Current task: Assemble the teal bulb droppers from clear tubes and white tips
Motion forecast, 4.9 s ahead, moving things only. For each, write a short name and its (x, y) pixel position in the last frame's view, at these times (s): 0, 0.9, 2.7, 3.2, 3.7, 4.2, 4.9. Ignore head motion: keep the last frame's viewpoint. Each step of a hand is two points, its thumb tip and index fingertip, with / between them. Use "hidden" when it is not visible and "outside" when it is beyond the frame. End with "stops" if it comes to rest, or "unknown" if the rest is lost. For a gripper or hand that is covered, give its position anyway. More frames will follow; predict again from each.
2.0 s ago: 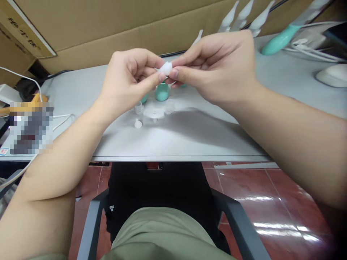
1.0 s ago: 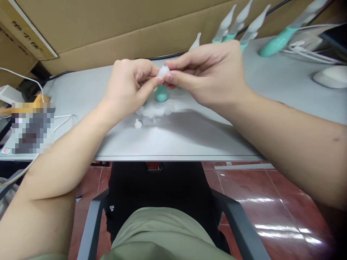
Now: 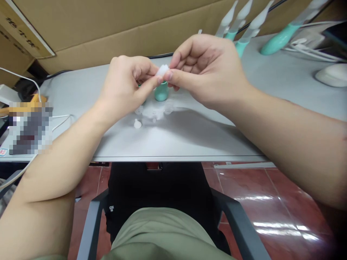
white dropper tip: (163, 71) (162, 69) (165, 120) stops
clear tube: hidden hidden (190, 59) (190, 59) (190, 59) (190, 59) (201, 46)
white dropper tip: (200, 32) (200, 32) (200, 32) (200, 32) (200, 32) (196, 44) (222, 17)
left hand: (180, 75)/(165, 86) (170, 78)/(158, 87) (158, 114)/(163, 122) (160, 116)/(163, 124) (166, 105)/(172, 113) (165, 88)/(172, 96) (190, 64)/(179, 74)
right hand: (151, 83)/(172, 74) (158, 74)/(167, 74) (181, 119)/(181, 120) (175, 124)/(176, 120) (171, 54)/(174, 58) (184, 63)/(200, 61) (188, 44)/(204, 43)

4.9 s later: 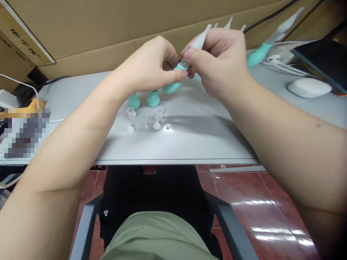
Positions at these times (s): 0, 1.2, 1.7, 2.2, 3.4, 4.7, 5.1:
teal bulb: (175, 81) (172, 75) (178, 90) (175, 105) stops
clear tube: (186, 61) (194, 68) (205, 50) (199, 78) (187, 86) (180, 111) (177, 110)
white dropper tip: (199, 40) (202, 43) (220, 16) (210, 55) (200, 77) (202, 84) (200, 90)
left hand: (178, 75)/(168, 84) (184, 76)/(178, 76) (179, 91)/(181, 89) unknown
right hand: (174, 59)/(187, 59) (189, 57)/(188, 54) (199, 37)/(200, 38) (187, 68)/(190, 71) (192, 84)/(191, 77) (192, 94)/(197, 83) (188, 93)/(193, 90)

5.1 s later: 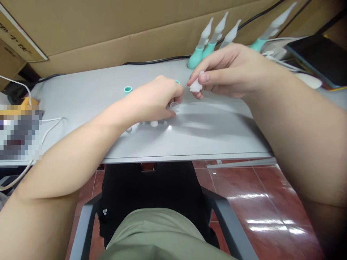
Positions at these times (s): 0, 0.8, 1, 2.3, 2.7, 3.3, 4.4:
clear tube: (175, 107) (178, 102) (180, 95) (182, 89) (179, 86) (180, 95) hidden
white dropper tip: (196, 85) (187, 122) (187, 122) (187, 122) (187, 122) (187, 122) (186, 118)
tiny clear valve: hidden hidden hidden (189, 88) (184, 86) (200, 88) hidden
left hand: (168, 113)/(173, 110) (171, 109)/(174, 108) (179, 104)/(173, 101) (183, 97)/(179, 93) (182, 95)/(177, 91) (177, 101)/(181, 101) (182, 115)/(192, 116)
right hand: (185, 89)/(190, 86) (184, 115)/(187, 112) (178, 101)/(187, 94) (181, 95)/(190, 92) (175, 89)/(187, 86) (188, 96)/(202, 90) (184, 102)/(193, 98)

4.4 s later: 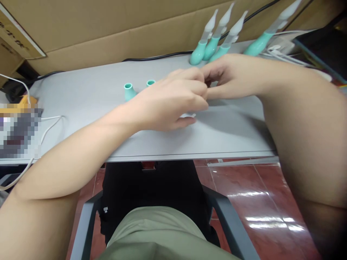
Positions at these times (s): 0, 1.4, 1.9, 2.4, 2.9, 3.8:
white dropper tip: (188, 116) (187, 66) (187, 65) (186, 68) (186, 63) (186, 67)
left hand: (184, 113)/(195, 114) (237, 100)/(238, 75) (210, 84)/(212, 63) (202, 123)/(227, 82) (195, 73)/(183, 74) (186, 70)/(187, 73)
right hand: (187, 100)/(196, 96) (176, 78)/(193, 64) (169, 77)/(192, 66) (174, 83)/(195, 67) (169, 75)/(185, 62) (174, 85)/(193, 68)

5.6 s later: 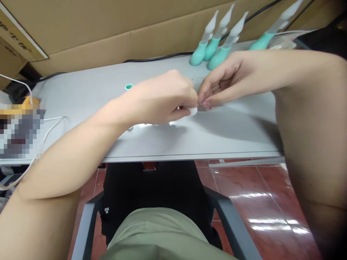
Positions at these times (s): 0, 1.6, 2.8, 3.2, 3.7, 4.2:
white dropper tip: (192, 110) (179, 121) stops
small white plug: (200, 108) (191, 120) stops
white dropper tip: (130, 127) (130, 127) (132, 125) (133, 111) (143, 84) (144, 80)
small white plug: (145, 122) (145, 122) (142, 122) (143, 112) (149, 80) (150, 79)
left hand: (183, 104)/(181, 116) (159, 45)/(158, 42) (125, 121)/(129, 128) (129, 109)/(125, 114) (153, 99)/(130, 95) (147, 88)/(132, 90)
right hand: (196, 108)/(195, 104) (185, 101)/(198, 94) (150, 115)/(155, 127) (148, 108)/(149, 118) (142, 83)/(153, 79) (138, 85)/(153, 84)

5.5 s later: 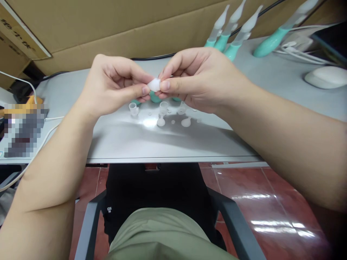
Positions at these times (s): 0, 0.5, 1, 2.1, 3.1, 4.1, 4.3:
white dropper tip: (154, 85) (154, 86) (155, 84) (137, 90) (132, 125) stops
clear tube: (133, 109) (133, 109) (133, 109) (133, 109) (136, 107) (131, 104) (140, 89)
tiny clear valve: (150, 113) (150, 113) (150, 113) (150, 113) (150, 116) (143, 103) (146, 93)
left hand: (163, 95)/(155, 88) (159, 86)/(152, 84) (163, 86)/(154, 85) (138, 95)/(141, 85) (129, 110)/(133, 111) (129, 107)/(129, 108) (146, 95)/(136, 91)
right hand: (148, 91)/(164, 80) (156, 87)/(164, 78) (154, 95)/(169, 80) (146, 91)/(156, 94) (155, 107)/(158, 120) (146, 98)/(139, 107) (143, 88)/(142, 96)

